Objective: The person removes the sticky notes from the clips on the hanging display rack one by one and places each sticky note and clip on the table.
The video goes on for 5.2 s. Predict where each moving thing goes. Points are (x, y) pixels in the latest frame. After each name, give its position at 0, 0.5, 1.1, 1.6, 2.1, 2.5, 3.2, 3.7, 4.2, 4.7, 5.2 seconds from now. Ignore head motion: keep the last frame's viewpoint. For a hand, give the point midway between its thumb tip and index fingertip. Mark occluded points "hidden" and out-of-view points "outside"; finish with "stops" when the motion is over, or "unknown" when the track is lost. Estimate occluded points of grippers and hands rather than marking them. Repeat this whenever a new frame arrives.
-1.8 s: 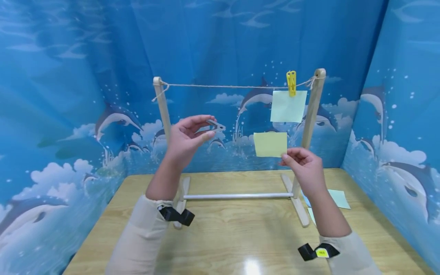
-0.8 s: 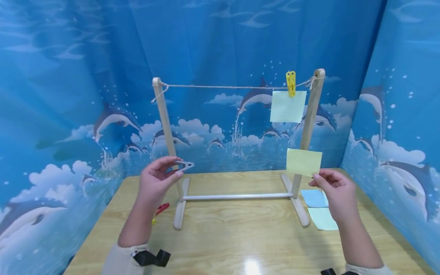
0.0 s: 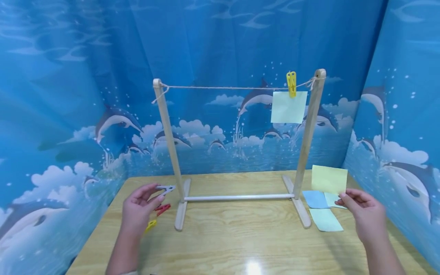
gray clothespin: (166, 189) (152, 202) (134, 215) (131, 221) (132, 223) (136, 221) stops
yellow sticky note: (329, 180) (347, 193) (367, 208) (363, 215) (359, 217) (355, 213) (350, 216) stops
left hand: (160, 188) (146, 203) (128, 217) (124, 225) (125, 226) (129, 223) (131, 225) (128, 220) (130, 215) (139, 204) (150, 197)
right hand: (340, 192) (358, 208) (380, 221) (375, 226) (373, 226) (371, 220) (367, 221) (371, 217) (368, 208) (361, 199) (353, 194)

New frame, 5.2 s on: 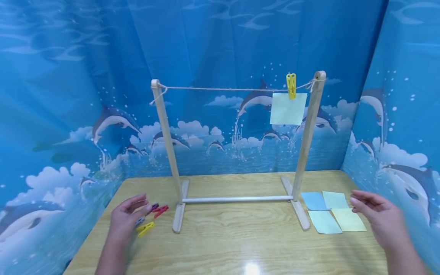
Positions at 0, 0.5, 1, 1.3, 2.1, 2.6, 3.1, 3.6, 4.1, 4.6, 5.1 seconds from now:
left hand: (148, 199) (159, 197) (171, 195) (176, 195) (188, 183) (198, 177) (208, 168) (218, 160) (228, 151) (240, 140) (257, 124)
right hand: (353, 196) (341, 197) (333, 198) (331, 194) (322, 183) (316, 174) (311, 164) (307, 157) (305, 149) (304, 141) (298, 133)

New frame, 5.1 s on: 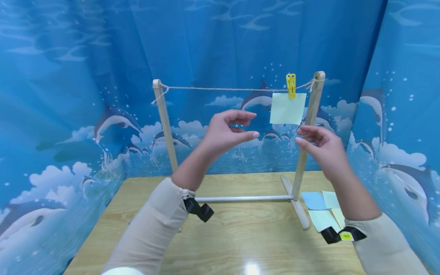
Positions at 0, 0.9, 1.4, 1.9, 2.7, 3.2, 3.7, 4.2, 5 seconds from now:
yellow clothespin: (291, 86) (291, 86) (291, 86) (291, 85) (291, 87) (287, 81) (277, 87) (261, 102) (231, 138)
light green sticky note: (288, 109) (288, 109) (288, 109) (288, 110) (287, 109) (289, 120) (289, 123) (297, 128) (298, 145)
left hand: (257, 123) (282, 99) (293, 82) (294, 84) (296, 88) (287, 76) (274, 82) (258, 99) (229, 137)
right hand: (298, 132) (294, 121) (295, 120) (293, 122) (291, 121) (293, 124) (296, 132) (305, 140) (308, 156)

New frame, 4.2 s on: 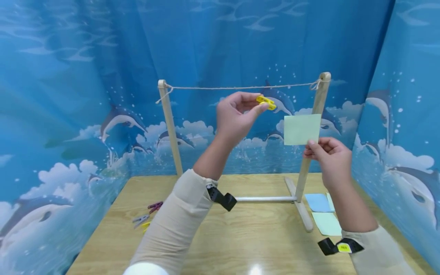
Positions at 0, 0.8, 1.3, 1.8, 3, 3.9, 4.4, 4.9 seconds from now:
yellow clothespin: (266, 102) (236, 138) (220, 153) (208, 160) (179, 179) (157, 193) (143, 201) (137, 208)
light green sticky note: (302, 129) (303, 146) (306, 151) (311, 157) (326, 169) (342, 181) (353, 188) (361, 195)
left hand: (263, 100) (234, 137) (217, 150) (203, 160) (172, 177) (151, 193) (137, 202) (132, 210)
right hand: (310, 141) (313, 157) (317, 162) (322, 168) (337, 180) (353, 191) (364, 199) (371, 205)

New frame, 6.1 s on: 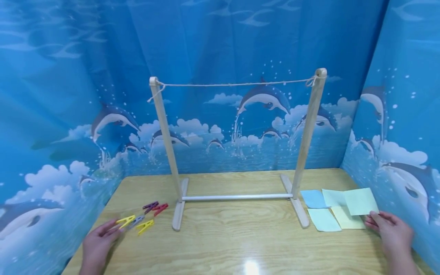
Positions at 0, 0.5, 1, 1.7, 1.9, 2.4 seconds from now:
light green sticky note: (361, 202) (362, 204) (359, 203) (355, 206) stops

